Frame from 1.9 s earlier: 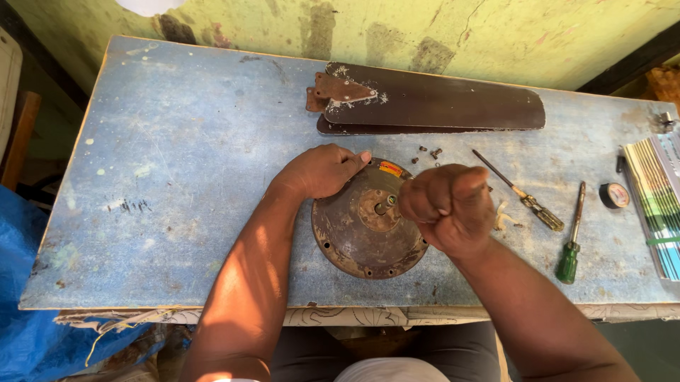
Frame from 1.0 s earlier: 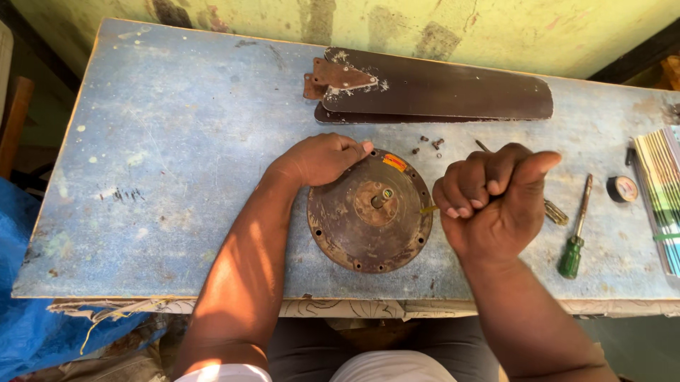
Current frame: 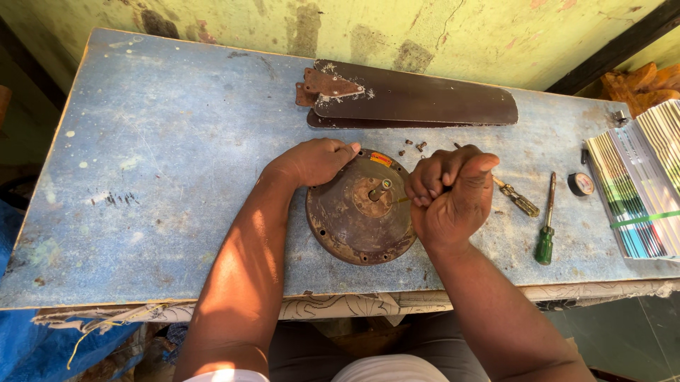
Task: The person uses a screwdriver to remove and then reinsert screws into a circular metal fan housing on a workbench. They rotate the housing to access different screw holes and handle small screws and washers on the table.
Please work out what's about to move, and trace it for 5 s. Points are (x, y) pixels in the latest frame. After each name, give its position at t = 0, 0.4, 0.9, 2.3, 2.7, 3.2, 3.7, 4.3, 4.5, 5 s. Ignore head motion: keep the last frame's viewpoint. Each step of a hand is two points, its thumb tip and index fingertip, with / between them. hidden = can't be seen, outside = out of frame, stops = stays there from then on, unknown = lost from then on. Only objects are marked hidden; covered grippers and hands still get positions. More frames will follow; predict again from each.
round brown metal fan motor housing: (361, 208) (359, 207) (362, 209) (359, 202) (346, 198) (361, 209) (376, 215) stops
small yellow-handled screwdriver: (403, 201) (391, 198) hidden (494, 206) (462, 211) (448, 208) (417, 226) (434, 259) (431, 265) (428, 259)
left hand: (359, 146)/(350, 159) (359, 145)/(350, 159) (359, 147)/(348, 163) (355, 143)/(346, 161) (326, 143)/(321, 156) (361, 266)/(304, 181) (377, 272)/(327, 194) (386, 273)/(327, 191) stops
right hand: (496, 165)/(450, 180) (449, 153)/(420, 174) (463, 164)/(435, 195) (548, 190)/(538, 196) (492, 195)/(491, 186) (468, 199)/(470, 200) (428, 241)/(433, 229) (435, 269)/(439, 255) stops

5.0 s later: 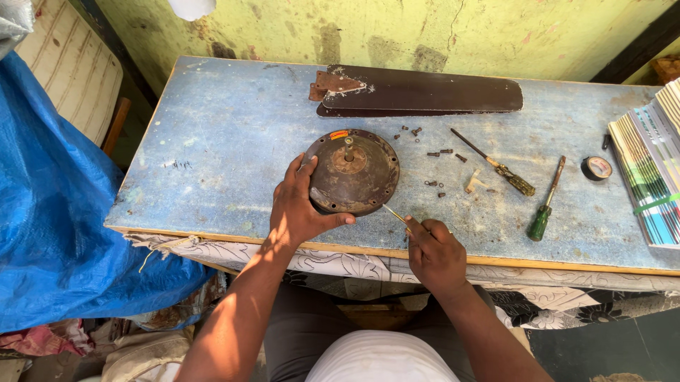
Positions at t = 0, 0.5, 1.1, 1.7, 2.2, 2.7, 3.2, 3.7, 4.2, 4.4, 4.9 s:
round brown metal fan motor housing: (351, 173) (352, 171) (357, 170) (351, 167) (364, 160) (364, 151) (367, 157) (368, 160) stops
small yellow-handled screwdriver: (405, 222) (415, 205) (410, 198) (403, 189) (400, 171) (395, 142) (405, 238) stops
left hand: (354, 225)/(312, 159) (355, 218)/(312, 171) (354, 150)/(339, 149) (336, 147)/(336, 140) (331, 151)/(343, 142) (328, 147)/(339, 137) (333, 150)/(345, 141) (380, 220)/(344, 127) (378, 217)/(343, 116) (373, 200)/(343, 118) (363, 144)/(347, 130)
right hand: (411, 234)/(408, 218) (417, 215)/(411, 201) (414, 212)/(411, 198) (413, 201)/(402, 188) (407, 158)/(405, 157) (442, 167)/(423, 147) (394, 187)/(408, 150) (384, 201)/(386, 108) (381, 211)/(382, 112) (380, 211)/(384, 114) (372, 219)/(386, 117)

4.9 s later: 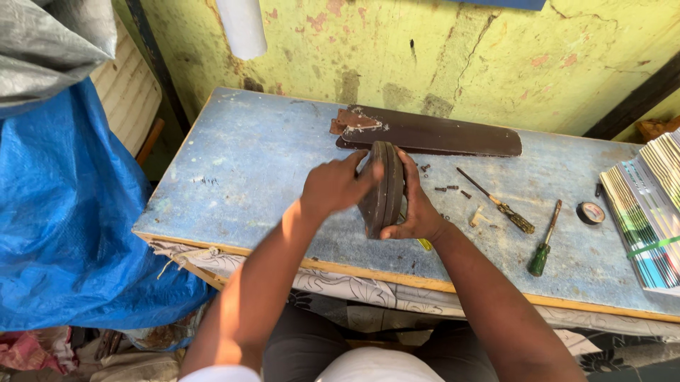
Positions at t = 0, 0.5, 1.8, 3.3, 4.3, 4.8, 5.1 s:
left hand: (381, 171)/(365, 159) (385, 248)/(360, 158) (383, 187)/(359, 164) (383, 181)/(358, 175) (384, 194)/(357, 170) (394, 200)/(368, 153) (379, 187)/(356, 164)
right hand: (385, 239)/(402, 150) (389, 241)/(402, 149) (380, 255)/(402, 154) (380, 258)/(395, 161) (381, 248)/(398, 151) (384, 245)/(406, 149) (376, 254)/(394, 159)

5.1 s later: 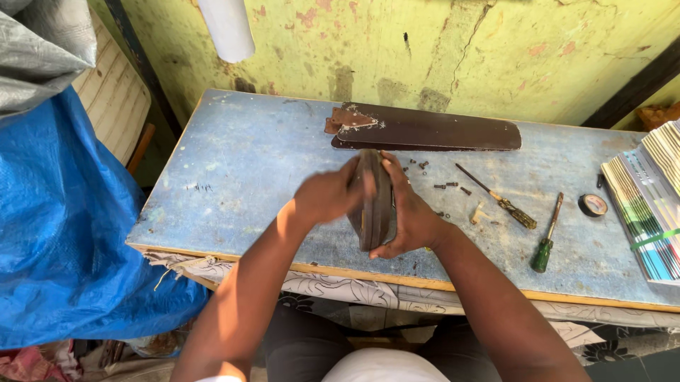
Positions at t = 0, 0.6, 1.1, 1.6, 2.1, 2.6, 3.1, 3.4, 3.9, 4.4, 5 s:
left hand: (375, 192)/(351, 167) (379, 218)/(354, 156) (383, 185)/(362, 166) (371, 163)/(357, 159) (377, 160)/(357, 180) (383, 189)/(358, 160) (376, 224)/(356, 153) (365, 149)/(348, 187) (374, 168)/(351, 181) (375, 222)/(348, 158) (378, 221)/(349, 159)
right hand: (374, 260)/(389, 163) (375, 257)/(394, 157) (385, 247)/(393, 142) (372, 253)/(380, 159) (369, 257)/(378, 162) (376, 248)/(387, 147) (373, 253)/(385, 155) (371, 257)/(378, 163) (372, 258)/(379, 163) (370, 254)/(379, 158) (371, 254)/(381, 158)

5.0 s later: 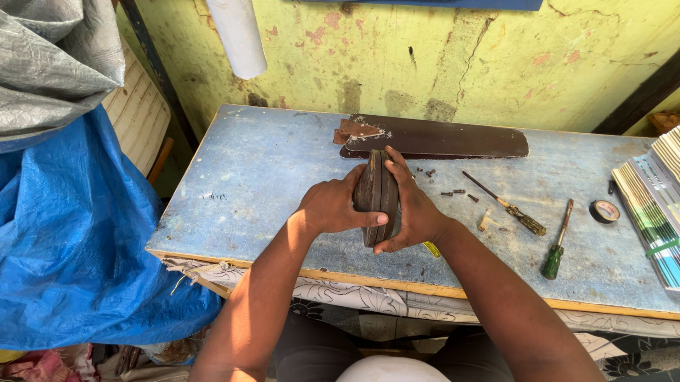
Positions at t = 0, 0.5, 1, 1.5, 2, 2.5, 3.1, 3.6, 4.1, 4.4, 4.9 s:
round brown metal fan motor housing: (376, 197) (376, 198) (374, 204) (390, 203) (373, 206) (374, 205) (376, 203) (374, 204) (373, 201) stops
left hand: (386, 224)/(358, 166) (386, 225)/(359, 167) (378, 158)/(355, 197) (403, 215)/(372, 171) (367, 161)/(354, 206) (382, 240)/(356, 167) (384, 222)/(358, 171) (379, 178)/(360, 195) (369, 189)/(355, 162) (378, 231)/(357, 162) (379, 226)/(354, 164)
right hand: (379, 256)/(388, 163) (379, 256)/(390, 163) (374, 262)/(390, 173) (386, 261)/(414, 170) (374, 265)/(384, 177) (377, 265)/(385, 175) (376, 263)/(388, 170) (374, 262)/(385, 174) (369, 257)/(383, 171) stops

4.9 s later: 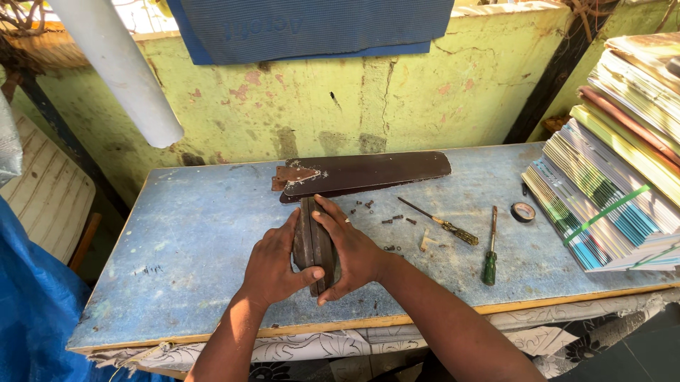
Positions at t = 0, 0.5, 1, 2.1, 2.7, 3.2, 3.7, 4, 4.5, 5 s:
left hand: (325, 272)/(294, 211) (326, 276)/(294, 214) (326, 249)/(301, 221) (308, 206)/(287, 195) outside outside (325, 276)/(289, 225) (321, 248)/(300, 228) (329, 257)/(300, 217) (311, 219)/(302, 249)
right hand: (324, 306)/(318, 215) (329, 300)/(317, 198) (325, 303)/(312, 204) (324, 299)/(314, 201) (323, 303)/(309, 207) (326, 297)/(314, 202) (327, 301)/(312, 204) (323, 305)/(313, 208) (332, 302)/(325, 204) (323, 307)/(314, 211)

